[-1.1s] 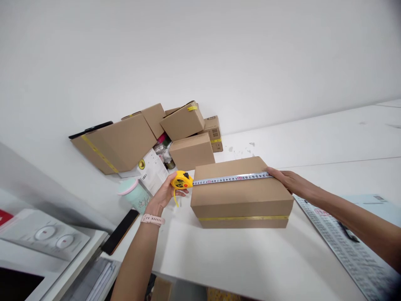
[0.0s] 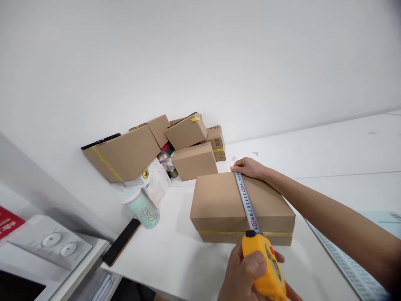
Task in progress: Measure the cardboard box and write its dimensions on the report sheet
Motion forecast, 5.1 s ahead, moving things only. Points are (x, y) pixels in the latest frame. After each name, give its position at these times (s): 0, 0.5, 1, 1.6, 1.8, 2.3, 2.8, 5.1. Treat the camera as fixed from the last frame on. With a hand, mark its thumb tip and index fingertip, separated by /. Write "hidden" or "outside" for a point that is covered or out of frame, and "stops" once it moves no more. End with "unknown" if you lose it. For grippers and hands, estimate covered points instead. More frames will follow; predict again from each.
yellow tape measure: (263, 264) (262, 268) (256, 263) (172, 254) (186, 241) (210, 252) (276, 270) outside
cardboard box with yellow tape stripe: (241, 209) (241, 209) (241, 209) (241, 209) (240, 205) (254, 194) (253, 193) (240, 199)
left hand: (255, 257)/(271, 252) (258, 254)/(268, 242) unknown
right hand: (229, 169)/(242, 172) (231, 171)/(242, 173) (231, 170)/(242, 173) (299, 193)/(285, 187) (286, 211)/(274, 190) (270, 159)/(271, 166) (268, 161)/(250, 155) (334, 268)/(315, 266)

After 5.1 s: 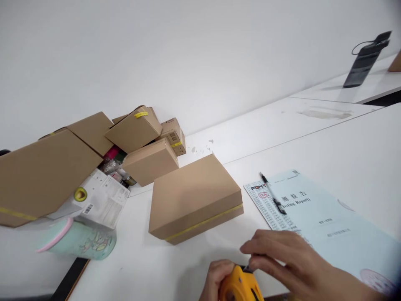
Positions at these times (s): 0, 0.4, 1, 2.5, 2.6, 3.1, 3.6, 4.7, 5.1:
yellow tape measure: (241, 286) (195, 255) (173, 190) (168, 194) stops
black and clear pen: (273, 194) (273, 194) (303, 159) (295, 166) stops
right hand: (255, 246)/(246, 247) (268, 184)/(268, 186) (285, 163)/(276, 163) (271, 179)/(281, 184) stops

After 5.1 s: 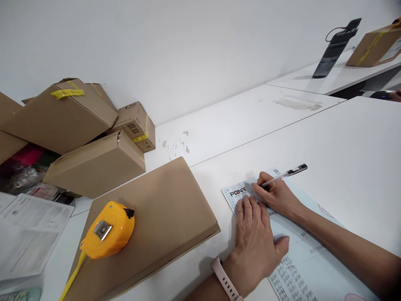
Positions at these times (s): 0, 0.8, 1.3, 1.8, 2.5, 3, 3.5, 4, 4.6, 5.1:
black and clear pen: (281, 176) (280, 175) (281, 175) (281, 175) (282, 174) (282, 174) (283, 173) (282, 174) (278, 197) (264, 209)
left hand: (291, 236)/(261, 201) (290, 236)/(261, 201) (291, 235)/(261, 201) (290, 235)/(260, 201) (292, 236)/(261, 202) (291, 236)/(261, 201) (291, 235)/(261, 201) (291, 235)/(262, 201) (291, 237)/(261, 202) (226, 281)/(242, 300)
right hand: (252, 185)/(261, 190) (252, 185)/(262, 190) (252, 184)/(261, 189) (252, 185)/(262, 190) (253, 184)/(262, 189) (254, 185)/(263, 189) (254, 184)/(263, 188) (254, 185)/(263, 189) (262, 181)/(251, 179) (270, 175)/(256, 164)

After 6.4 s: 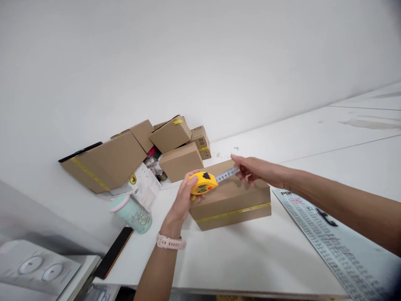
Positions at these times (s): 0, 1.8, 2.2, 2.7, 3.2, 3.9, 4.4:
yellow tape measure: (203, 183) (175, 187) (206, 245) (252, 233) (253, 237) (186, 236) (190, 222)
cardboard box with yellow tape stripe: (229, 196) (229, 196) (229, 196) (229, 196) (229, 196) (229, 196) (227, 185)
left hand: (196, 176)/(200, 173) (175, 179)/(180, 181) (203, 247)/(215, 219) (239, 222)/(252, 221) (245, 229)/(254, 224) (184, 235)/(181, 220) (193, 215)/(186, 201)
right hand: (230, 154)/(240, 172) (243, 165)/(253, 178) (226, 148)/(237, 157) (216, 161)/(228, 162) (216, 163)/(228, 162) (264, 175)/(257, 171) (242, 158)/(244, 159)

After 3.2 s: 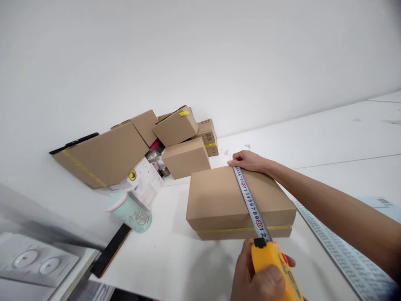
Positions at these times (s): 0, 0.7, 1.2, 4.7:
yellow tape measure: (274, 270) (186, 253) (192, 242) (289, 300)
cardboard box with yellow tape stripe: (239, 203) (239, 203) (240, 194) (227, 196)
left hand: (271, 273)/(278, 256) (184, 258)/(182, 231) (198, 241)/(189, 212) outside/(284, 266)
right hand: (226, 164)/(241, 164) (291, 187)/(278, 178) (263, 163)/(264, 163) (345, 236)/(342, 246)

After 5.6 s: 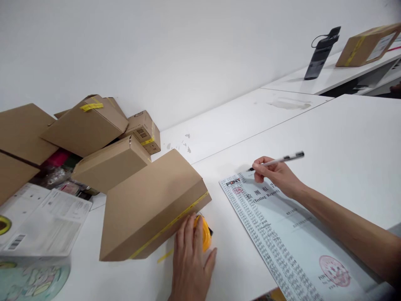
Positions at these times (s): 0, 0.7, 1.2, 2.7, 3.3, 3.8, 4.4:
black and clear pen: (276, 161) (270, 167) (267, 162) stops
left hand: (206, 242)/(203, 218) (280, 215)/(256, 191) (280, 214)/(255, 188) unknown
right hand: (252, 164)/(256, 174) (243, 171)/(246, 172) (246, 176)/(253, 179) stops

